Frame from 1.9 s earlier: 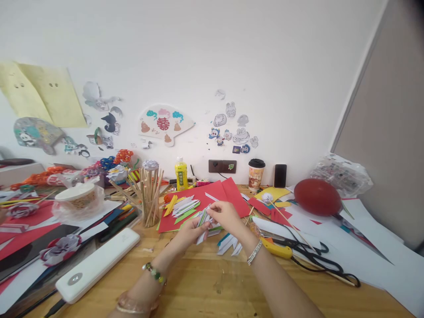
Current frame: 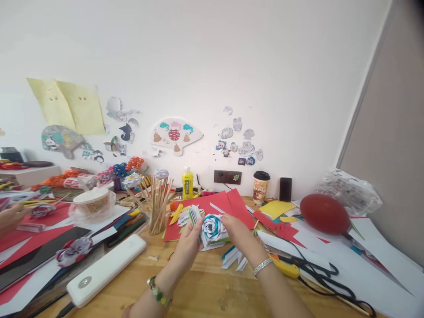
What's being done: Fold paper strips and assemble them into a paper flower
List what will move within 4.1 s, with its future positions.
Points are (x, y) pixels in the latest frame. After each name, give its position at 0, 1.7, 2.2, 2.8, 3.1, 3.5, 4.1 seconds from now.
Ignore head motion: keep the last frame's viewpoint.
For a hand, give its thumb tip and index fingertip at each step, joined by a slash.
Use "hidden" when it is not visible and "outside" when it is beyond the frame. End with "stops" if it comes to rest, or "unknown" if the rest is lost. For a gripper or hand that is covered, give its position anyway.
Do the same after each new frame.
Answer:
bundle of folded white and green paper strips: (195, 218) hidden (204, 226) (213, 231) stops
blue and white paper flower on a stick: hidden (154, 179) (160, 189) stops
left hand: (203, 217)/(206, 218) (196, 218)/(197, 221) (209, 223)/(208, 231) (213, 225)/(217, 230) (212, 226)/(217, 235) (213, 226)/(216, 234) (217, 228)/(215, 235)

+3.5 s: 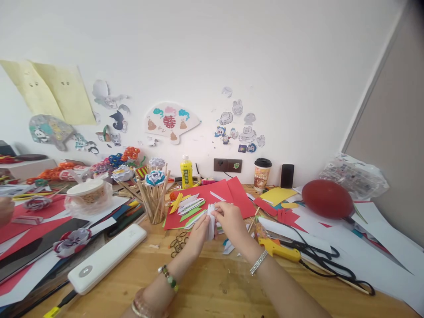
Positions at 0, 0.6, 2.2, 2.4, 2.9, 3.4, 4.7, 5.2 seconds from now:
bundle of folded white and green paper strips: (211, 221) (211, 218) (185, 209) (191, 212) (195, 212) (182, 206) (188, 210) (179, 204)
folded white paper strip: hidden hidden hidden hidden hidden (208, 240) (203, 210) hidden
left hand: (213, 214)/(216, 222) (217, 216)/(215, 223) (193, 210)/(189, 215) (199, 217)/(192, 222) (206, 213)/(198, 223) (195, 203)/(187, 214) (202, 209)/(200, 216) (192, 201)/(189, 211)
right hand: (213, 212)/(212, 213) (213, 213)/(208, 204) (225, 227)/(222, 224) (225, 227)/(221, 227) (217, 215)/(216, 217) (216, 237)/(213, 236) (208, 216)/(206, 219) (213, 223)/(211, 225)

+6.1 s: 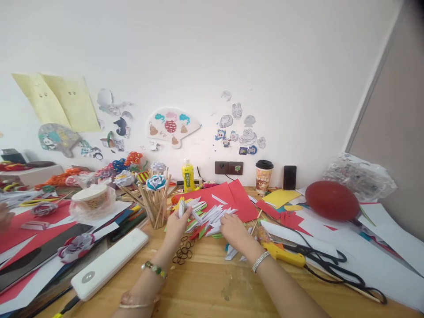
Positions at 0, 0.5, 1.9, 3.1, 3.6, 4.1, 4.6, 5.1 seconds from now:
bundle of folded white and green paper strips: (182, 209) hidden (194, 213) (196, 214) (195, 214) (182, 210) (189, 211) (193, 213)
folded green and white paper strip: hidden (221, 225) (211, 218) (210, 216) (207, 215) (199, 211) (207, 217) hidden
right hand: (225, 230)/(224, 233) (223, 220)/(223, 223) (214, 215)/(206, 214) (209, 220)/(208, 214) (214, 218)/(212, 212) (226, 231)/(221, 232) (217, 217)/(212, 215) (212, 218)/(205, 216)

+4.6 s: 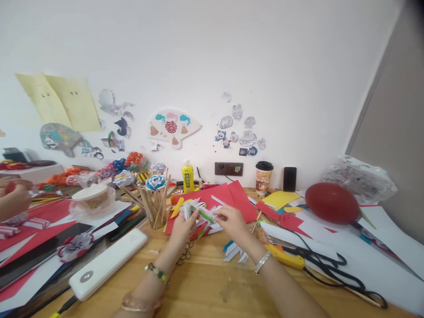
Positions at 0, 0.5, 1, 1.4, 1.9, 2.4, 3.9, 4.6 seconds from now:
bundle of folded white and green paper strips: (187, 211) (192, 213) (195, 216) (193, 215) (179, 210) (183, 212) (201, 214) (206, 217)
folded white paper strip with green edge: (208, 213) (206, 216) (210, 223) (209, 217) (254, 183) (234, 189) hidden hidden
left hand: (201, 208)/(198, 220) (205, 211)/(202, 221) (208, 213)/(204, 223) (207, 212)/(201, 224) (191, 212)/(189, 215) (184, 202)/(191, 207) (202, 214)/(206, 212) (209, 218)/(212, 224)
right hand: (216, 218)/(211, 216) (210, 219)/(204, 217) (210, 220)/(210, 213) (209, 223)/(206, 228) (256, 182)/(251, 187) (235, 191)/(233, 192) (207, 221)/(209, 220) (211, 217)/(208, 221)

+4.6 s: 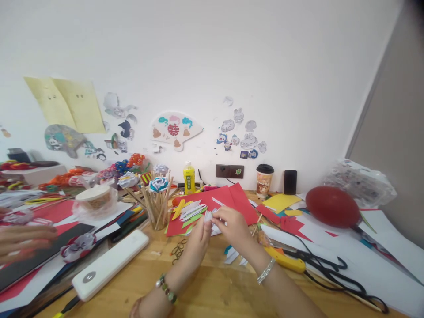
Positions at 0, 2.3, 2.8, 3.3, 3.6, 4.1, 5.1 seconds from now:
bundle of folded white and green paper strips: (208, 219) (219, 218) (219, 218) (219, 219) (219, 219) (220, 219) (214, 219)
right hand: (213, 219)/(210, 223) (217, 210)/(220, 215) (218, 209)/(219, 214) (218, 207)/(219, 216) (218, 210)/(218, 215) (216, 217)/(219, 217) (216, 212)/(215, 214)

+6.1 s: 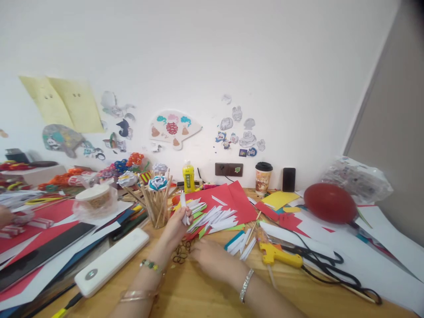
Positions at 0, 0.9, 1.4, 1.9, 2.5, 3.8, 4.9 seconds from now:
bundle of folded white and green paper strips: (185, 209) (194, 210) (191, 211) (209, 221) (210, 219) (207, 221) (224, 225)
dark rubber band: hidden hidden (194, 258) (213, 225) (220, 213) (222, 216) hidden
left hand: (190, 206)/(187, 212) (198, 209)/(197, 217) (195, 209)/(195, 213) (213, 219)/(211, 228) (212, 219)/(215, 226) (212, 223)/(207, 228) (218, 228)/(221, 235)
right hand: (197, 260)/(191, 262) (192, 258)/(192, 255) (198, 253)/(193, 256) (215, 223)/(212, 221) (226, 215)/(223, 219) (232, 220)/(227, 207) (216, 239)/(210, 215)

